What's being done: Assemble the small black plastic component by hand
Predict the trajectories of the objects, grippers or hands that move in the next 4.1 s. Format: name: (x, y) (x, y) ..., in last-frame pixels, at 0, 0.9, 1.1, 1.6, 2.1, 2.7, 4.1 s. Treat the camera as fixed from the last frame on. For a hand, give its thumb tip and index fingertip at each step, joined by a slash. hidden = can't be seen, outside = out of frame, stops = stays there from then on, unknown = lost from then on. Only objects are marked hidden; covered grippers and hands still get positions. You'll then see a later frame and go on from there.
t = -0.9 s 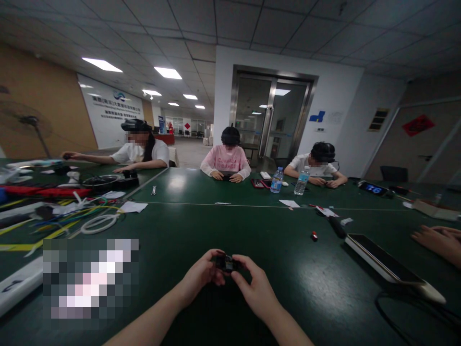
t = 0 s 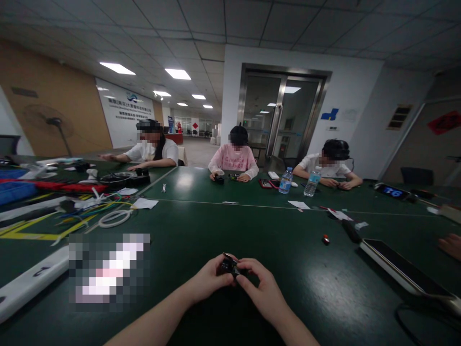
tiny dark insert piece: (235, 269) (238, 268) (237, 269) (239, 267) (255, 256) (268, 253) (238, 265)
left hand: (235, 280)/(239, 264) (236, 282)/(240, 263) (236, 281)/(240, 263) (235, 276)/(238, 261) stops
right hand: (239, 277)/(235, 270) (238, 279)/(237, 273) (238, 279)/(236, 272) (241, 273)/(239, 268) (257, 258)/(255, 254) (270, 252)/(268, 248) (239, 281)/(236, 259)

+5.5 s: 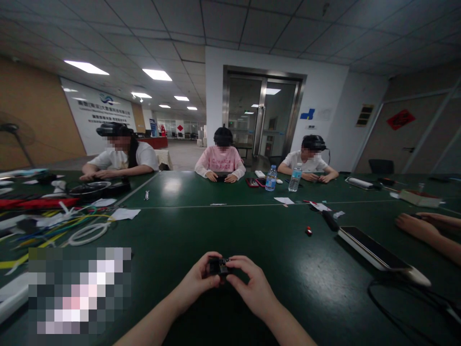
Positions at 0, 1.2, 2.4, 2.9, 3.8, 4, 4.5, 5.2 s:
tiny dark insert piece: (224, 266) (224, 267) (223, 269) (224, 273) (225, 273) (225, 274) (225, 275) (241, 254)
left hand: (221, 278)/(221, 259) (221, 279)/(222, 258) (222, 281)/(224, 260) (225, 286)/(227, 267) (223, 283)/(225, 264) (223, 282)/(225, 261) (224, 283)/(226, 263) (221, 279)/(221, 258)
right hand: (230, 276)/(225, 265) (230, 278)/(225, 265) (231, 279)/(226, 262) (226, 284)/(223, 274) (227, 285)/(224, 271) (228, 285)/(224, 273) (227, 285)/(224, 274) (242, 259)/(240, 251)

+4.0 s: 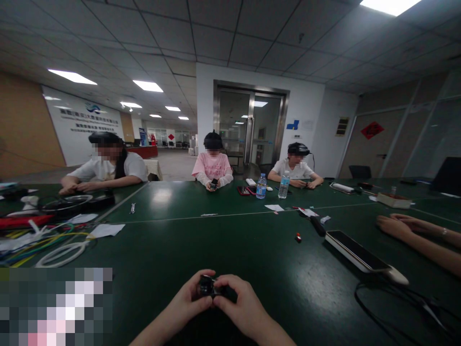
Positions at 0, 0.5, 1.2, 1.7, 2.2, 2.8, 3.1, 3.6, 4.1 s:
tiny dark insert piece: (215, 289) (214, 291) (231, 267) (248, 256) (248, 254) (232, 267) (226, 272) (215, 284) (212, 286)
left hand: (212, 299)/(215, 276) (213, 300)/(215, 278) (210, 295)/(211, 273) (209, 292)/(210, 272) (209, 290)/(209, 270) (210, 292)/(211, 273) (210, 292)/(211, 272) (211, 296)/(214, 274) (211, 298)/(214, 276)
right hand: (217, 301)/(213, 288) (216, 301)/(213, 289) (231, 271)/(230, 263) (250, 257)/(248, 249) (248, 258)/(248, 249) (232, 271)/(230, 262) (227, 276)/(225, 267) (217, 293)/(214, 282) (214, 299)/(211, 287)

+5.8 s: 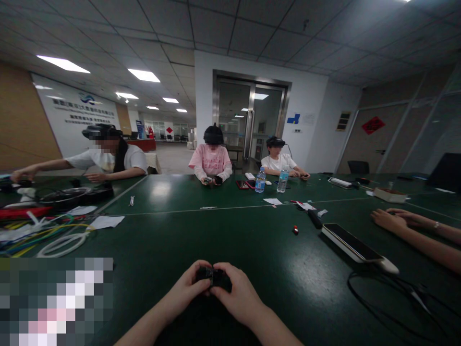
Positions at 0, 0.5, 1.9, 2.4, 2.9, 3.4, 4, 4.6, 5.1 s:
left hand: (211, 280)/(212, 270) (211, 283)/(213, 265) stops
right hand: (214, 291)/(213, 267) (216, 287)/(214, 267) (218, 281)/(213, 269) (218, 283)/(213, 271) stops

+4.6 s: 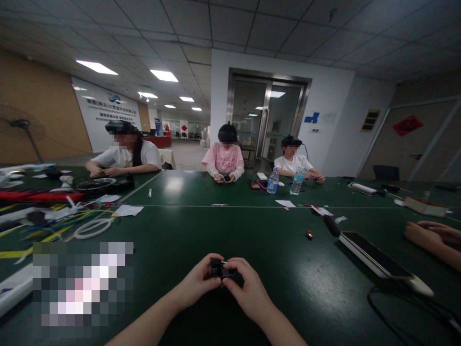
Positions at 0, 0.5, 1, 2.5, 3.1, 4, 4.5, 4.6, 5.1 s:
tiny dark insert piece: (224, 269) (224, 269) (224, 268) (254, 248) (247, 251) (224, 271) stops
right hand: (227, 281)/(223, 270) (227, 280)/(223, 270) (227, 281)/(222, 272) (256, 249)/(253, 240) (247, 256)/(246, 245) (227, 282)/(222, 273) (227, 281)/(222, 272) (227, 283)/(222, 273) (226, 284)/(223, 263)

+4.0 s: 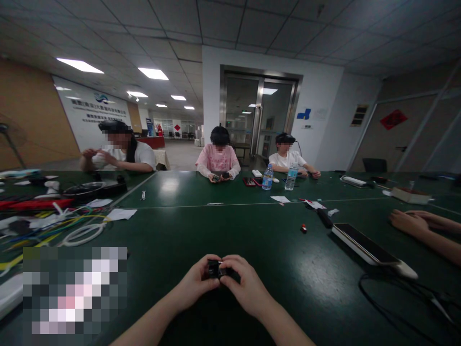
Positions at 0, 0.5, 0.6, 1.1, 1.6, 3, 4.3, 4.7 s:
left hand: (222, 283)/(222, 264) (220, 281)/(221, 263) (220, 282)/(221, 263) (217, 277)/(218, 258) (219, 272)/(218, 262) (218, 279)/(218, 259) (217, 271)/(219, 260) (218, 277)/(220, 260)
right hand: (224, 279)/(218, 271) (224, 279)/(219, 270) (224, 280)/(219, 271) (223, 281)/(219, 261) (222, 282)/(218, 265) (223, 276)/(219, 266) stops

